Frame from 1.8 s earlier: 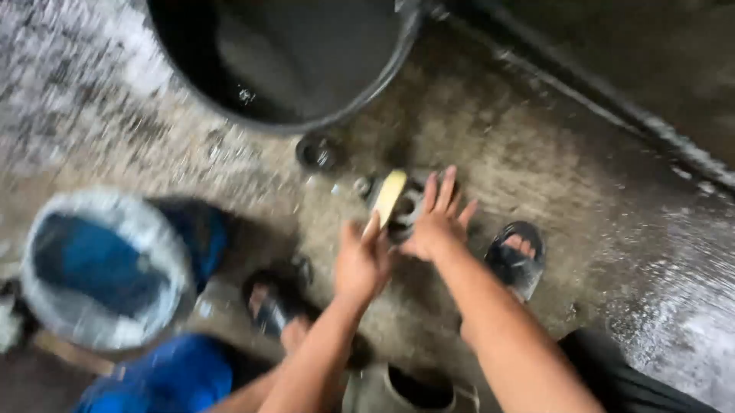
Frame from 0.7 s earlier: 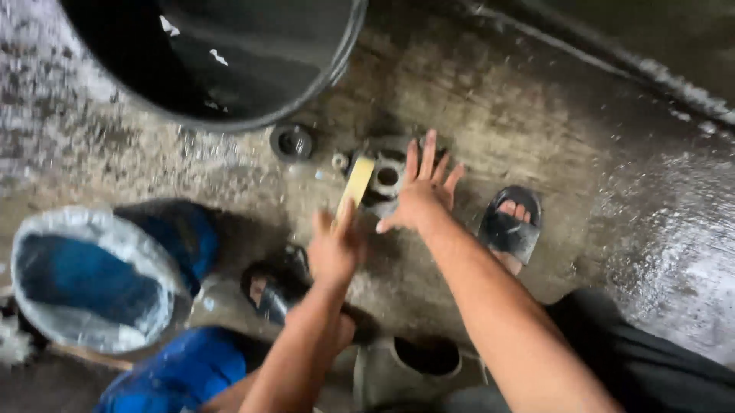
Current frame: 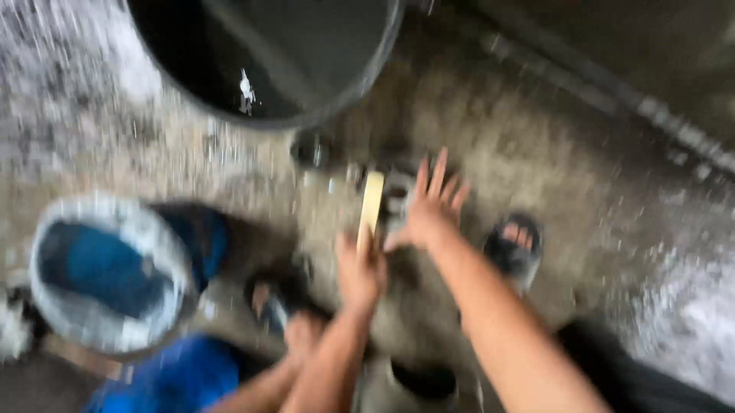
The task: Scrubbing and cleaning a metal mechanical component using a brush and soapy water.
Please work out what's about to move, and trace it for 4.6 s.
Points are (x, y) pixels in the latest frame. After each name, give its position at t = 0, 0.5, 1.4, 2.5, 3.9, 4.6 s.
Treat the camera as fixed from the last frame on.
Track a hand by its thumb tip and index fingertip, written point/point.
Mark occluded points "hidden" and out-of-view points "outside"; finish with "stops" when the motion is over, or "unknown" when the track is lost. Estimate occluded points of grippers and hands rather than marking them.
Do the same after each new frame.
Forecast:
yellow-handled wire brush: (366, 229) (364, 257) (371, 245) (372, 209) (358, 222) (385, 179)
left hand: (378, 254)/(365, 228) (373, 274)/(366, 241) (380, 262)/(371, 235) (384, 214)/(379, 186) (365, 240)/(370, 211) (397, 191)/(400, 164)
right hand: (387, 253)/(425, 164) (394, 258)/(425, 165) (392, 262)/(424, 171) (412, 241)/(405, 173) (392, 239)/(416, 158) (406, 234)/(416, 159)

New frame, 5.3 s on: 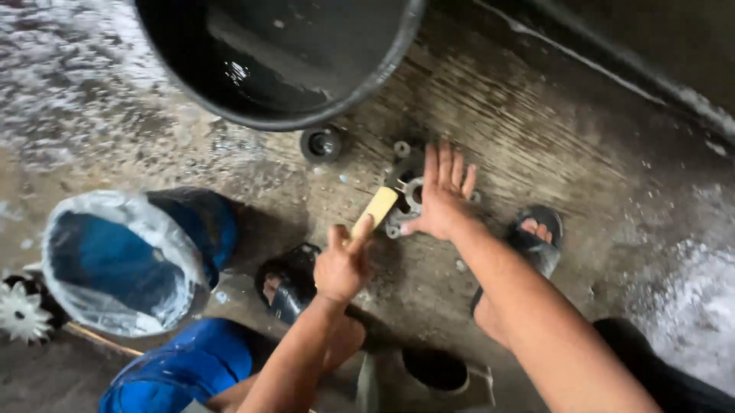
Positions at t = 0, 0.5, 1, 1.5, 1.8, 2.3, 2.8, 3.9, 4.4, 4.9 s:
yellow-handled wire brush: (359, 233) (341, 241) (317, 187) (317, 187) (317, 187) (363, 224) (374, 204) (404, 162) (395, 175) (369, 184)
left hand: (367, 246)/(370, 217) (351, 260)/(351, 228) (343, 32)/(343, 35) (414, 209)/(394, 197) (322, 200)/(323, 174) (375, 239)/(368, 209) (379, 213)/(379, 186) (411, 166)/(420, 149) (401, 180)/(395, 157) (372, 189)/(365, 165)
right hand: (403, 232)/(433, 146) (404, 238)/(432, 151) (397, 244)/(384, 208) (395, 201)/(398, 195) (394, 206)/(405, 166) (404, 240)/(438, 150) (407, 237)/(462, 159) (410, 233)/(458, 165) (405, 234)/(458, 162) (403, 241)/(453, 163)

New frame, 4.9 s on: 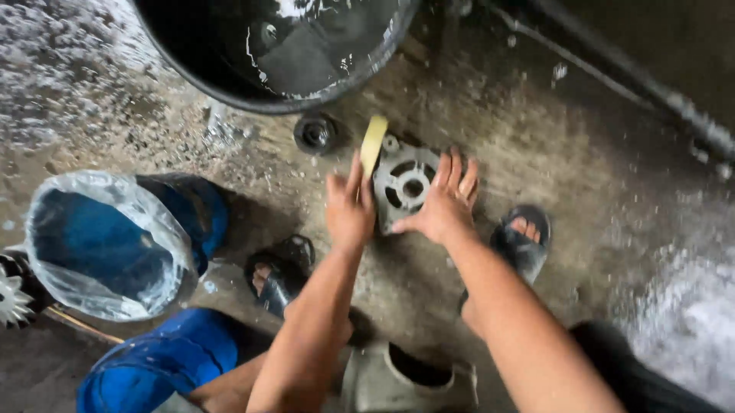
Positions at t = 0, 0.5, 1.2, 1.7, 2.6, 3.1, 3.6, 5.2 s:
yellow-handled wire brush: (363, 174) (387, 197) (391, 174) (372, 237) (367, 240) (373, 202) (367, 215) (315, 160)
gray metal alternator housing: (411, 188) (415, 185) (412, 182) (417, 207) (417, 200) (421, 195) stops
left hand: (366, 180)/(360, 155) (389, 214)/(384, 193) (403, 181)/(399, 157) (380, 253)/(373, 228) (379, 256)/(369, 231) (381, 221)/(381, 191) (375, 227)/(373, 203) (200, 310)/(233, 261)
right hand: (395, 233)/(447, 156) (403, 227)/(445, 154) (423, 221)/(444, 155) (434, 218)/(481, 162) (399, 213)/(430, 161) (412, 236)/(425, 172) (409, 237)/(423, 169) (409, 216)/(474, 183)

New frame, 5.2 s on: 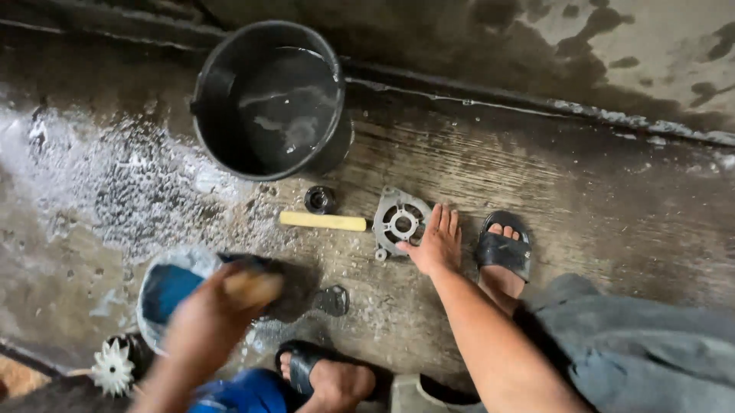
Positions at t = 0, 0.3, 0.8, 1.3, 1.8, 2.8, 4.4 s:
gray metal alternator housing: (402, 224) (404, 221) (408, 225) (403, 228) (407, 226) (397, 266) (387, 260)
soapy orange sponge: (253, 287) (431, 218) (403, 187) (396, 199) (384, 189) (374, 273) outside
left hand: (242, 324)/(262, 286) (403, 213)/(401, 202) (403, 197)/(403, 184) (392, 204)/(393, 189) (385, 201)/(376, 191) (379, 285)/(380, 277) outside
right hand: (397, 244)/(440, 206) (432, 220)/(436, 205) (410, 249)/(442, 209) (407, 248)/(438, 209) (406, 251)/(438, 210) (423, 288)/(435, 283) (391, 257)/(408, 261)

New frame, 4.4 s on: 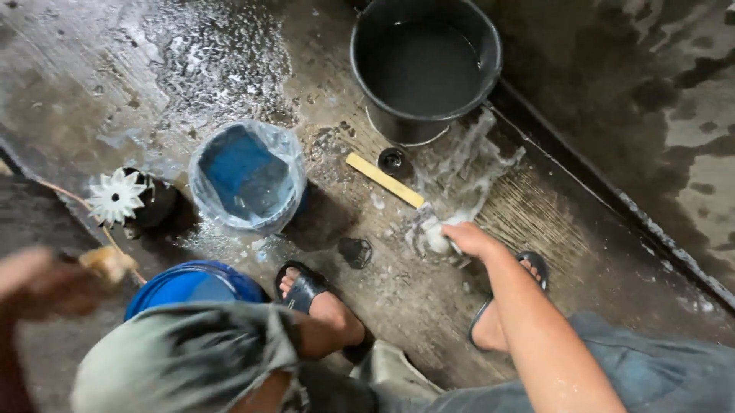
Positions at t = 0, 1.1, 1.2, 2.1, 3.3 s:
yellow-handled wire brush: (385, 180) (371, 196) (366, 202) (250, 202) (420, 247)
soapy orange sponge: (106, 265) (226, 315) (226, 315) hidden hidden
left hand: (111, 264)/(125, 272) (384, 201)/(386, 192) (379, 207)/(378, 197) (263, 189)/(259, 191) (442, 241)/(433, 228)
right hand: (441, 232)/(450, 244) (439, 234)/(456, 223) (441, 237)/(457, 225) (431, 249)/(448, 233) (449, 209)/(440, 221)

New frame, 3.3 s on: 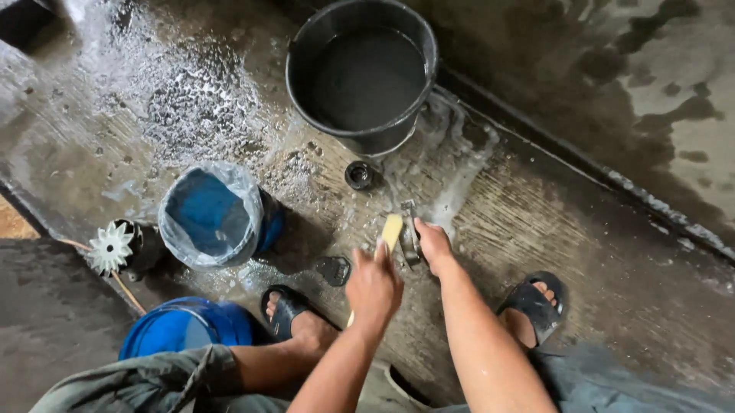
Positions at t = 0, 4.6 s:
yellow-handled wire brush: (374, 267) (356, 242)
left hand: (392, 260)/(386, 246) (367, 241)/(364, 227)
right hand: (416, 219)/(411, 233) outside

